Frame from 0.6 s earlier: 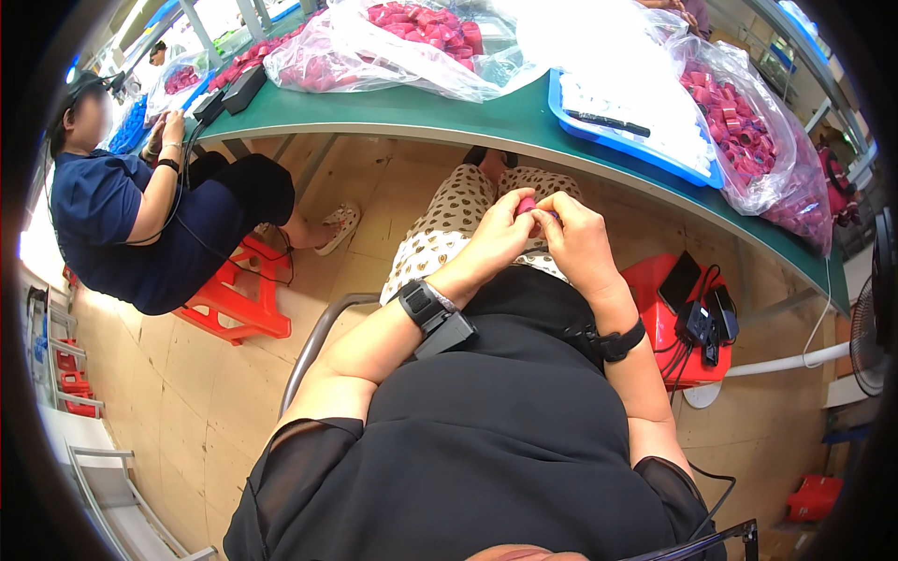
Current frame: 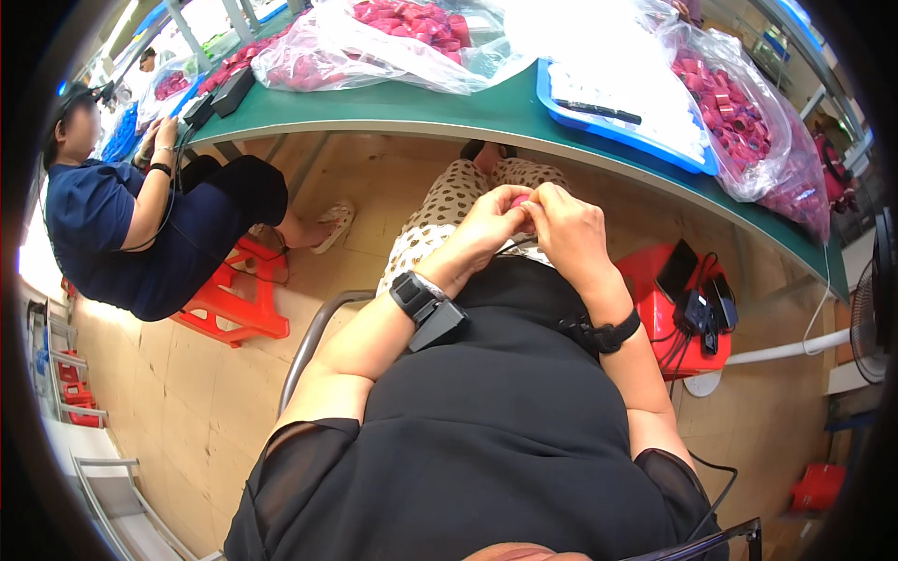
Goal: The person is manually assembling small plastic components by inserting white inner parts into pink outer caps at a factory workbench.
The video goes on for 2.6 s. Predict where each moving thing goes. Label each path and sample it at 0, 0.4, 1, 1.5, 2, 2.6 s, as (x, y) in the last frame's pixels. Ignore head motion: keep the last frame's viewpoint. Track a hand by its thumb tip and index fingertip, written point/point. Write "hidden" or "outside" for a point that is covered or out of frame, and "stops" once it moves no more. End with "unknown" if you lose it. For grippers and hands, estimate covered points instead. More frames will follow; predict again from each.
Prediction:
right hand: (530, 206)/(541, 206) (527, 204)/(538, 206) (537, 196)/(542, 196) (548, 191)/(551, 191) (529, 201)/(537, 201) (533, 198)/(540, 199)

